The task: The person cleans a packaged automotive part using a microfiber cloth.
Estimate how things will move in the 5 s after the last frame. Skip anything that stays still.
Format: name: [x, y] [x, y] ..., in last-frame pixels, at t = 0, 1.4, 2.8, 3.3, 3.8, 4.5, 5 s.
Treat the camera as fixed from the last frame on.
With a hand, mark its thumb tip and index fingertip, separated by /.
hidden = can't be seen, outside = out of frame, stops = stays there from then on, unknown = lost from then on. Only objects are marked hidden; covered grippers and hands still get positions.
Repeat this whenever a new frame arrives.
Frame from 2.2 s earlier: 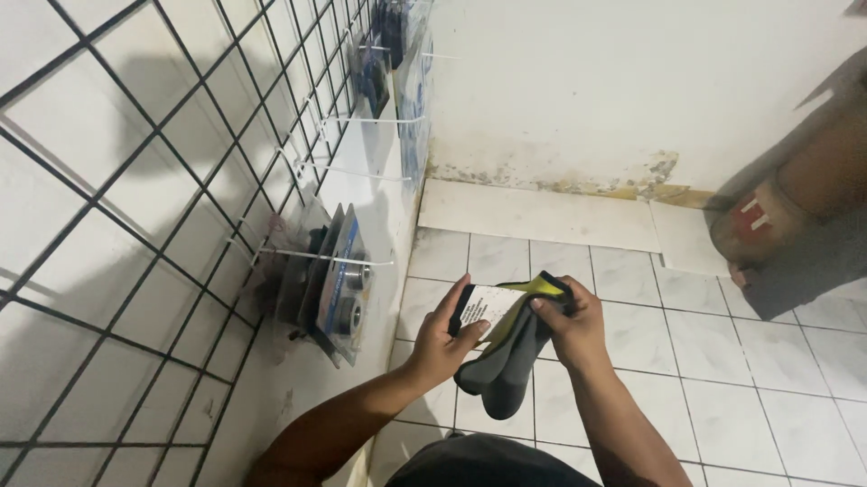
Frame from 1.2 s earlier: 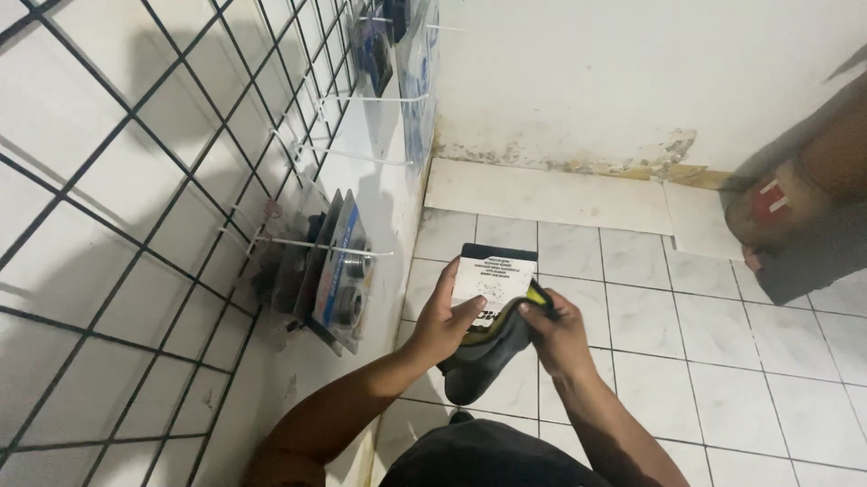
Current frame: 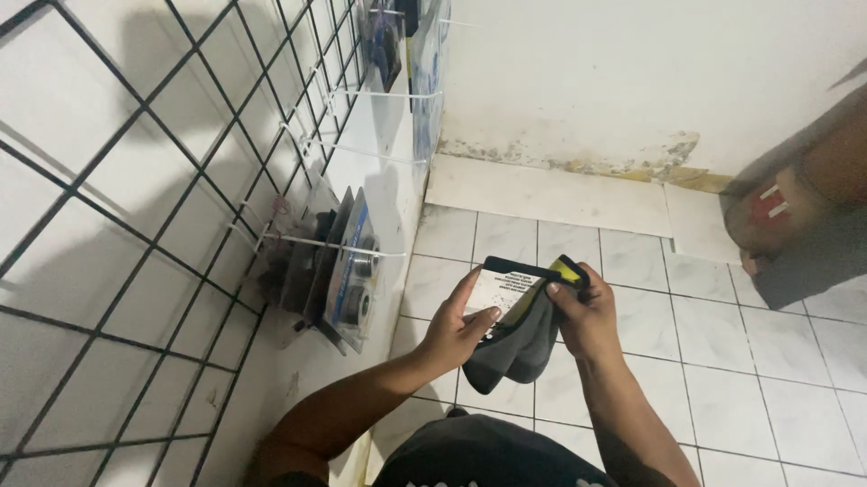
gray and yellow microfiber cloth: [526, 333] [503, 353] [530, 345] [525, 341] [493, 366] [504, 351] [530, 350]
left hand: [497, 313]/[490, 268] [482, 301]/[467, 258] [501, 314]/[497, 269] [494, 307]/[483, 262] [488, 304]/[479, 259] [487, 300]/[476, 256] [501, 317]/[503, 272]
right hand: [550, 287]/[558, 282] [515, 319]/[522, 306] [551, 302]/[558, 291] [533, 309]/[544, 295] [505, 339]/[506, 316] [523, 314]/[532, 305] [553, 300]/[553, 296]

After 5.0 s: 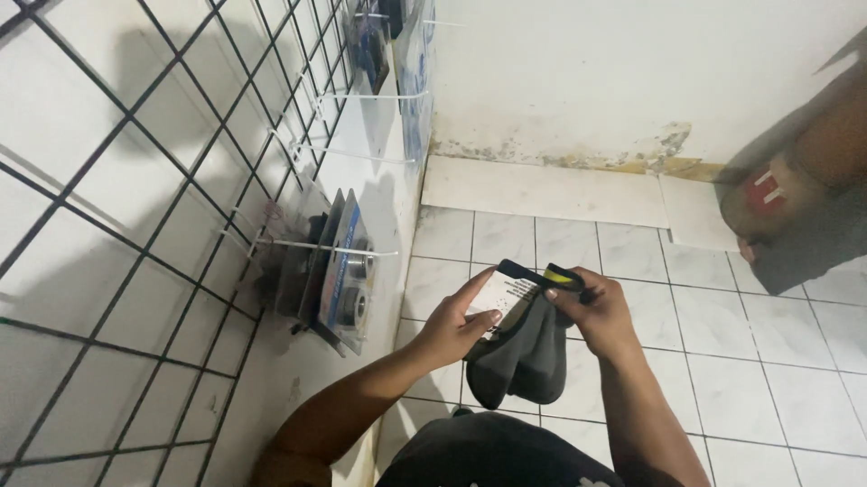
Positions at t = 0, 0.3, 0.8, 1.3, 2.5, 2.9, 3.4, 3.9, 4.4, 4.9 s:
yellow and black brake pad package: [504, 300] [506, 310] [504, 284] [503, 292] [501, 282] [501, 289] [501, 287] [501, 265] [475, 264] [476, 269]
gray and yellow microfiber cloth: [528, 344] [539, 336] [512, 343] [518, 336] [512, 327] [514, 320] [515, 321] [517, 313] [490, 280] [493, 284]
left hand: [498, 312]/[498, 267] [500, 326]/[511, 280] [488, 296]/[478, 255] [489, 299]/[484, 259] [491, 294]/[486, 258] [497, 303]/[495, 267] [493, 303]/[493, 271] [475, 282]/[452, 248] [444, 274]/[485, 273] [426, 270]/[496, 273]
right hand: [549, 293]/[549, 289] [546, 309]/[549, 297] [537, 300]/[539, 284] [539, 293]/[546, 288] [529, 282]/[530, 267] [541, 277]/[539, 277] [551, 269]/[537, 271] [539, 301]/[536, 290] [472, 355]/[464, 315] [458, 364]/[456, 311]

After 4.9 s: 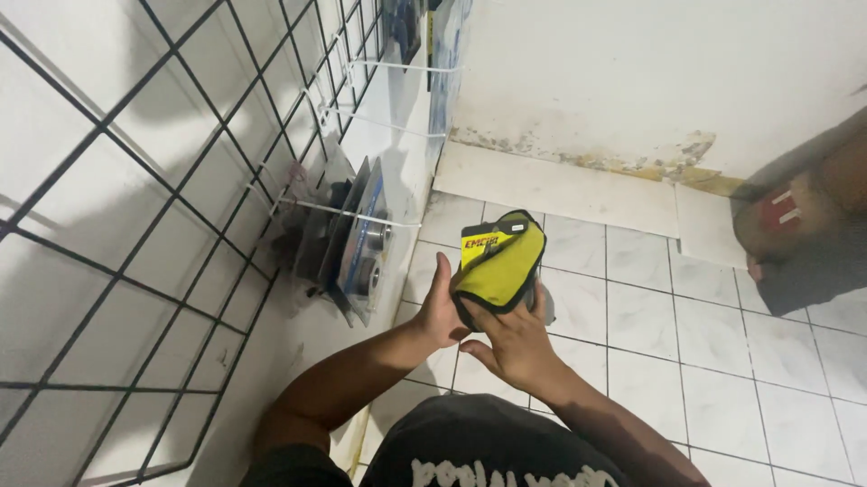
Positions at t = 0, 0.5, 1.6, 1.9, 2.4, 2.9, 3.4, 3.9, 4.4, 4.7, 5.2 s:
yellow and black brake pad package: [488, 257] [494, 278] [518, 271] [514, 272] [510, 273] [502, 290] [498, 283] stops
gray and yellow microfiber cloth: [504, 273] [505, 296] [520, 279] [522, 281] [520, 281] [514, 280] [515, 281] [516, 291] [516, 300] [515, 301] [503, 299]
left hand: [437, 254]/[507, 264] [450, 263]/[506, 267] [460, 247]/[511, 228] [472, 263]/[522, 264] [467, 252]/[514, 251] [472, 267]/[507, 260] [463, 249]/[510, 229] [454, 250]/[493, 221] [456, 249]/[489, 223] [450, 245]/[489, 220] [450, 247]/[501, 230]
right hand: [462, 351]/[464, 298] [478, 319]/[481, 268] [495, 299]/[495, 261] [500, 296]/[500, 255] [506, 301]/[498, 268] [491, 293]/[494, 249] [491, 305]/[489, 264] [495, 305]/[506, 255] [505, 315]/[515, 267] [504, 320]/[514, 271] [475, 312]/[479, 262]

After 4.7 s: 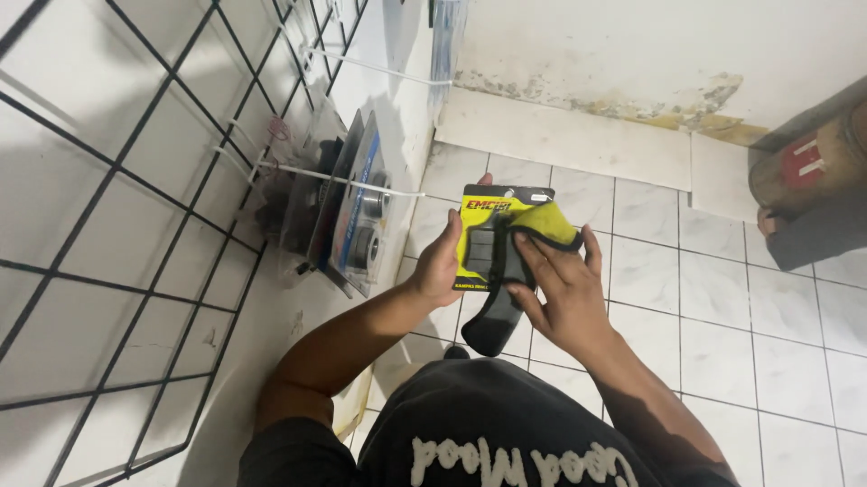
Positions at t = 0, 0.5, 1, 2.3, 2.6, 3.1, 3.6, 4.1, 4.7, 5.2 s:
gray and yellow microfiber cloth: [520, 271] [507, 268] [498, 264] [503, 273] [504, 276] [505, 274] [511, 275] stops
left hand: [450, 209]/[493, 180] [450, 210]/[507, 192] [459, 225]/[500, 201] [455, 230]/[504, 204] [456, 234]/[505, 203] [456, 231]/[504, 200] [461, 234]/[512, 207] [462, 235]/[513, 208] [469, 230]/[512, 205] [471, 232]/[514, 207]
right hand: [507, 289]/[520, 237] [476, 281]/[482, 227] [479, 259]/[489, 237] [481, 271]/[494, 249] [482, 274]/[493, 250] [482, 276]/[491, 245] [486, 275]/[496, 252] [495, 262]/[505, 246] [498, 263]/[503, 245] [495, 272]/[493, 253]

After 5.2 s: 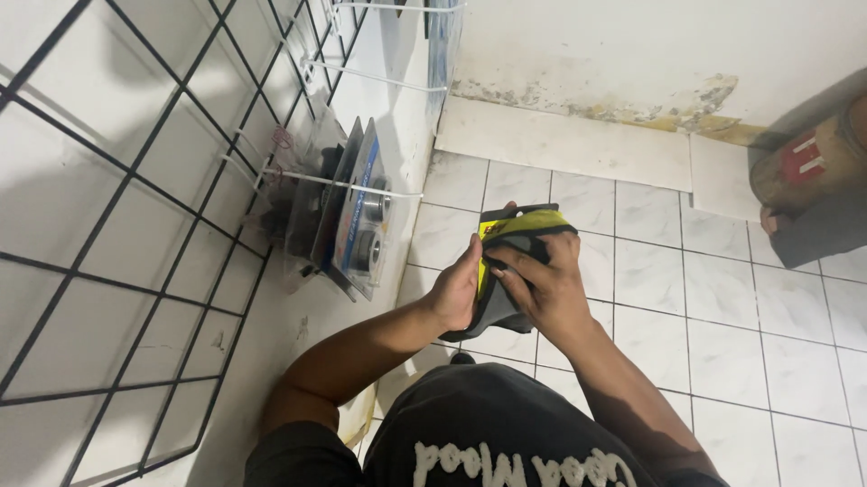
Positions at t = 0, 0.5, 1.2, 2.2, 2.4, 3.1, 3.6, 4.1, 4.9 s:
yellow and black brake pad package: [512, 250] [506, 253] stops
gray and yellow microfiber cloth: [518, 273] [516, 286] [531, 286] [534, 275] [535, 280] [533, 281] [528, 282] [522, 295] [523, 286]
left hand: [474, 232]/[517, 207] [477, 234]/[518, 224] [471, 233]/[518, 216] [464, 228]/[509, 210] [461, 224]/[508, 205] [460, 225]/[506, 207] [465, 232]/[513, 214] [477, 239]/[519, 221] [470, 233]/[513, 235]
right hand: [498, 272]/[496, 253] [519, 257]/[525, 232] [517, 262]/[519, 236] [514, 276]/[523, 237] [525, 276]/[536, 244] [543, 280]/[540, 247] [520, 270]/[563, 214] [522, 271]/[550, 201] [515, 276]/[543, 214]

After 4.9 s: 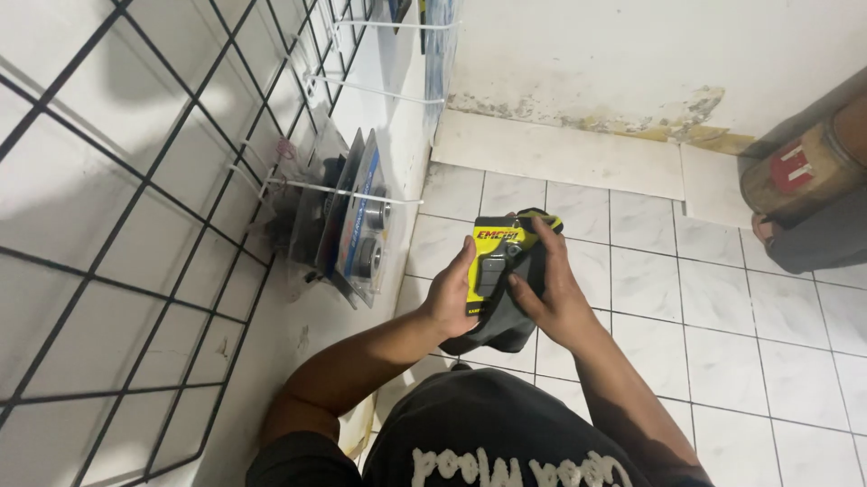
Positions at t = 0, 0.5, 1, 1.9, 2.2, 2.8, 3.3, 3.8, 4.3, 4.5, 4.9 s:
yellow and black brake pad package: [499, 264] [500, 265] [504, 269] [504, 269] [514, 278] [534, 257] [523, 237] [537, 243] [536, 241] [521, 242] [517, 277]
gray and yellow microfiber cloth: [520, 291] [523, 288] [531, 283] [532, 283] [523, 319] [546, 310] [536, 290] [538, 298] [534, 294] [535, 297] [555, 295]
left hand: [466, 240]/[509, 241] [467, 241]/[517, 245] [471, 248]/[518, 252] [489, 262]/[511, 259] [514, 289]/[523, 264] [521, 272]/[529, 250] [510, 259]/[508, 215] [515, 275]/[498, 208] [512, 271]/[493, 206] [509, 276]/[510, 244] [497, 252]/[515, 260]
right hand: [512, 281]/[537, 219] [514, 291]/[530, 221] [521, 290]/[539, 224] [507, 307]/[545, 226] [523, 274]/[554, 219] [573, 261]/[565, 251] [560, 250]/[558, 233] [571, 251]/[566, 238] [549, 279]/[560, 225] [549, 255]/[555, 227] [547, 250]/[540, 244]

